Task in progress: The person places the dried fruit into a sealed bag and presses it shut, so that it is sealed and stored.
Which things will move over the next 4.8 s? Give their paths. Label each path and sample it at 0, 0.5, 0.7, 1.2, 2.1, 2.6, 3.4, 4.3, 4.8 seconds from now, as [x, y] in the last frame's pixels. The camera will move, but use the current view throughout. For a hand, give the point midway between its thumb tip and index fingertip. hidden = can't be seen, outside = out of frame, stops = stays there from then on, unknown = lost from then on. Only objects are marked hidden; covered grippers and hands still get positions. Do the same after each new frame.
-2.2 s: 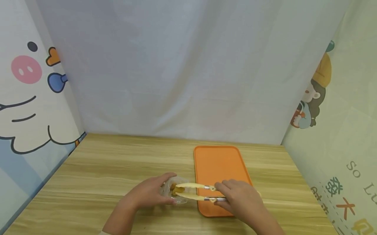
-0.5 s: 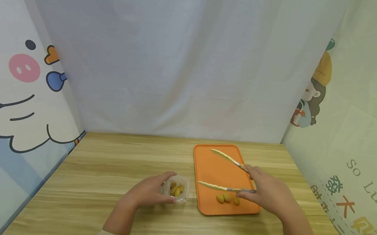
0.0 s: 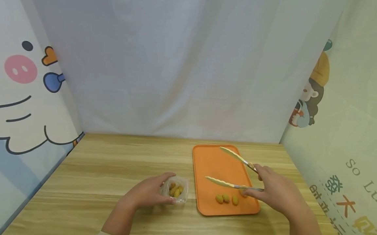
yellow-tipped metal tongs: [244, 176] [245, 177] [253, 181] [263, 190] [270, 198] [268, 201] [262, 188] [242, 177] [240, 179]
yellow oval dried fruit: [243, 193] [243, 193] [243, 193] [243, 193] [243, 193] [240, 191] [235, 178] [215, 167] [212, 167]
right hand: [242, 175] [244, 177] [250, 184] [261, 192] [268, 198] [271, 206] [264, 194] [242, 181] [241, 183]

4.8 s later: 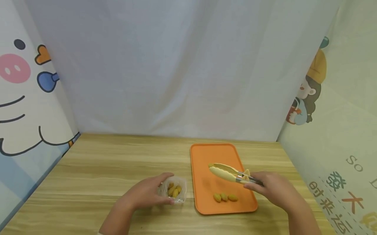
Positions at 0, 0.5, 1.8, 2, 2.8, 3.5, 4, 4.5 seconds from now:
yellow-tipped metal tongs: [240, 178] [239, 178] [221, 183] [216, 187] [210, 191] [225, 186] [241, 181] [242, 180]
yellow oval dried fruit: [211, 166] [210, 168] [190, 180] [185, 184] [179, 188] [181, 190] stops
right hand: [241, 182] [240, 183] [226, 186] [221, 189] [212, 192] [224, 187] [238, 183] [241, 182]

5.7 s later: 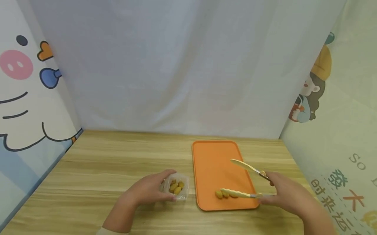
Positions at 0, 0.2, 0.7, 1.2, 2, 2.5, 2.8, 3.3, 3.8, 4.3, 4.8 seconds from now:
yellow-tipped metal tongs: [258, 185] [262, 188] [265, 197] [263, 198] [262, 193] [254, 181] [247, 176] [240, 175] [233, 176] [219, 182] [213, 186]
yellow oval dried fruit: [234, 196] [234, 196] [234, 196] [234, 196] [233, 187] [224, 175] [216, 171] [209, 168] [202, 170] [188, 180] [181, 183]
right hand: [254, 185] [259, 188] [264, 199] [265, 203] [263, 197] [255, 185] [249, 181] [243, 181] [233, 178] [221, 183] [215, 188]

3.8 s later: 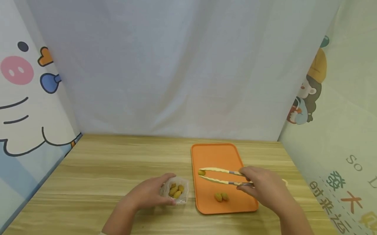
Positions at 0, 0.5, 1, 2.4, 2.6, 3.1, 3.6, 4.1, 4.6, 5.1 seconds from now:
yellow-tipped metal tongs: [233, 178] [219, 184] [212, 188] [221, 182] [224, 179] [231, 177] [240, 175] [249, 180] [256, 192] [257, 195]
yellow oval dried fruit: [201, 172] [187, 183] [181, 186] stops
right hand: [233, 181] [221, 185] [214, 191] [220, 185] [223, 181] [228, 180] [238, 180] [244, 179] [252, 192] [254, 194]

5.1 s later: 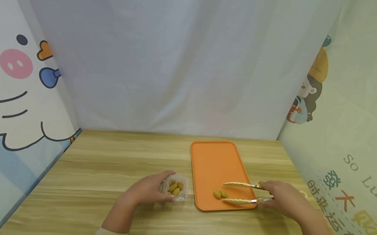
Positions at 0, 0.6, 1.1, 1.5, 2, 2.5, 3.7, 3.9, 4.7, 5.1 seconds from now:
yellow-tipped metal tongs: [255, 193] [254, 194] [254, 190] [252, 186] [246, 184] [237, 182] [214, 184] [212, 184] [210, 185] [218, 184]
yellow oval dried fruit: [224, 194] [224, 193] [223, 189] [220, 182] [214, 181] [204, 182] [182, 186] [180, 186] [180, 187] [181, 189]
right hand: [252, 192] [252, 193] [252, 189] [250, 183] [245, 181] [236, 181] [215, 181] [213, 181] [211, 182] [219, 182]

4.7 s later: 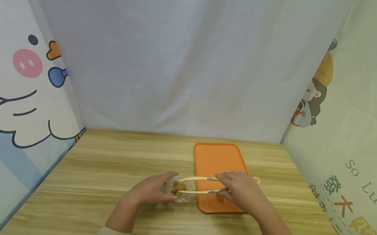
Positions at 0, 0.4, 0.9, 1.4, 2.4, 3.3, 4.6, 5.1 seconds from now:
yellow-tipped metal tongs: [211, 185] [219, 185] [232, 187] [244, 189] [252, 197] [254, 203] [255, 202] [252, 200]
right hand: [213, 183] [220, 183] [231, 186] [243, 188] [251, 197] [253, 203] [254, 201] [251, 200]

